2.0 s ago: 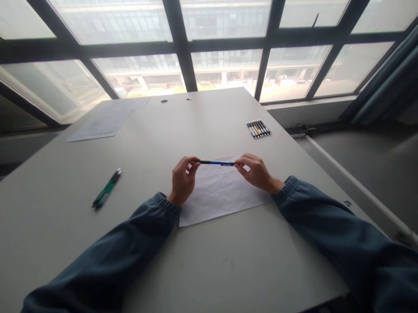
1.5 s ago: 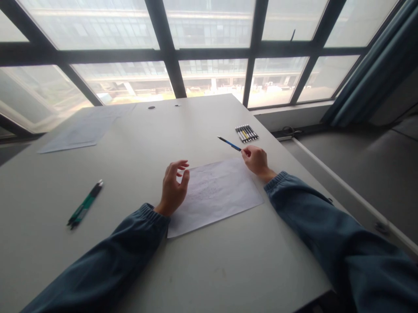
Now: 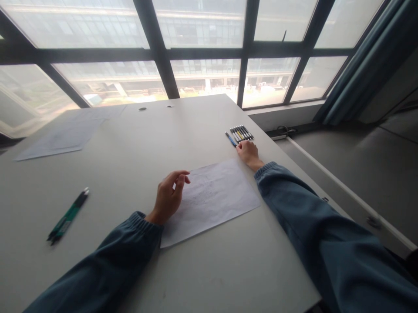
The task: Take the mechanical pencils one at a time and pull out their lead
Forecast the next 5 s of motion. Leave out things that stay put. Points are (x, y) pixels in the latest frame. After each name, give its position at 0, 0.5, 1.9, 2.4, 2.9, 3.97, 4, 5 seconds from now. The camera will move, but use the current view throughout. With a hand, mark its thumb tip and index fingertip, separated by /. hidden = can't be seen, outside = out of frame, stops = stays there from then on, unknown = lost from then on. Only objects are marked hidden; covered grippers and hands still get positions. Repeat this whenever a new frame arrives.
left hand: (184, 176)/(189, 175) (184, 177)/(189, 176) (186, 177)/(191, 179) (185, 178)/(190, 179) (185, 178)/(191, 180) (192, 185)/(197, 186) (193, 185)/(197, 186) (131, 177)/(129, 175)
right hand: (237, 147)/(238, 150) (238, 145)/(238, 148) (238, 144)/(238, 147) (238, 145)/(238, 146) (238, 144)/(238, 146) (240, 152)/(240, 155) (240, 153)/(239, 156) (228, 170)/(227, 173)

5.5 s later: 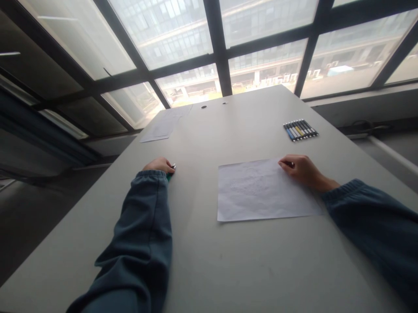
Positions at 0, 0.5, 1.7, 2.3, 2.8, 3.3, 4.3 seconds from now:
green mechanical pencil: (169, 174) (172, 166) (262, 161) stops
left hand: (177, 174)/(172, 171) (183, 161)/(178, 160) (244, 164)/(241, 159) stops
right hand: (281, 164)/(279, 167) (281, 164)/(279, 167) (278, 160)/(273, 159) (277, 161)/(279, 159) stops

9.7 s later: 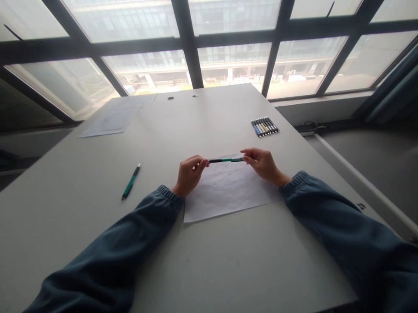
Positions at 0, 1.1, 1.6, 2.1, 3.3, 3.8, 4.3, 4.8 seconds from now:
left hand: (208, 160)/(209, 167) (211, 162)/(210, 161) (209, 162)/(208, 174) (212, 163)/(211, 162) (214, 167)/(210, 177) (217, 168)/(216, 164) (216, 167)/(215, 169) (214, 166)/(215, 171)
right hand: (242, 158)/(240, 153) (241, 160)/(241, 163) (241, 160)/(240, 161) (242, 158)/(242, 160) (239, 166)/(236, 166) stops

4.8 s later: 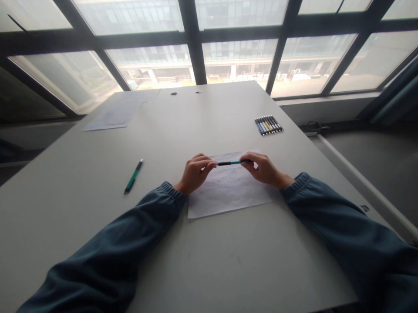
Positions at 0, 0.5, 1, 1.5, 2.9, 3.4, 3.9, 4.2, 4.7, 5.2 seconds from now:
green mechanical pencil: (234, 163) (235, 160) (239, 155) (251, 142) (240, 161) stops
thin pencil lead refill: hidden hidden (219, 157) (216, 150) (227, 168) (229, 165) (232, 155) (230, 158) (229, 159) (230, 163)
small metal pencil tip cone: (216, 163) (217, 161) (213, 157) (207, 153) (216, 168) (214, 169) stops
left hand: (216, 164)/(217, 169) (218, 164)/(221, 160) (214, 159)/(214, 159) (207, 154)/(208, 157) (219, 169)/(220, 169) (219, 167)/(219, 166) (213, 161)/(213, 161) (214, 162)/(214, 162) (215, 162)/(215, 163) (219, 166)/(219, 166)
right hand: (242, 164)/(240, 163) (243, 162)/(241, 162) (247, 155)/(244, 156) (258, 144)/(255, 144) (241, 161)/(240, 161) (240, 164)/(239, 167) (245, 156)/(244, 159) (244, 157)/(243, 160) (244, 158)/(243, 162) (241, 162)/(240, 165)

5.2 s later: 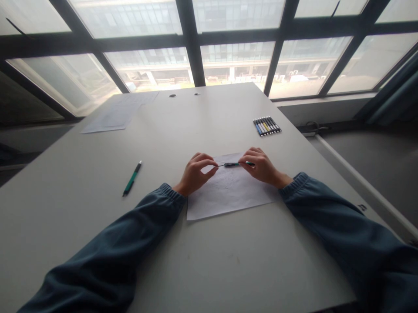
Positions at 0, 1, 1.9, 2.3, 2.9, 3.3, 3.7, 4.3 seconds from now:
thin pencil lead refill: (229, 164) (232, 152) (232, 152) (231, 155) (227, 162) (228, 163) (227, 164) (225, 163)
small metal pencil tip cone: (212, 171) (212, 171) (214, 161) stops
left hand: (218, 168)/(218, 167) (213, 165)/(213, 167) (214, 163)/(215, 162) (212, 160)/(211, 161) (215, 162)/(213, 162) (217, 165)/(219, 163) (218, 168)/(218, 166) (213, 165)/(215, 166)
right hand: (240, 163)/(239, 166) (245, 156)/(244, 160) (245, 155)/(244, 160) (243, 158)/(242, 162) (241, 162)/(241, 165) (240, 163)/(240, 167) (239, 166)/(239, 170) (247, 153)/(240, 152)

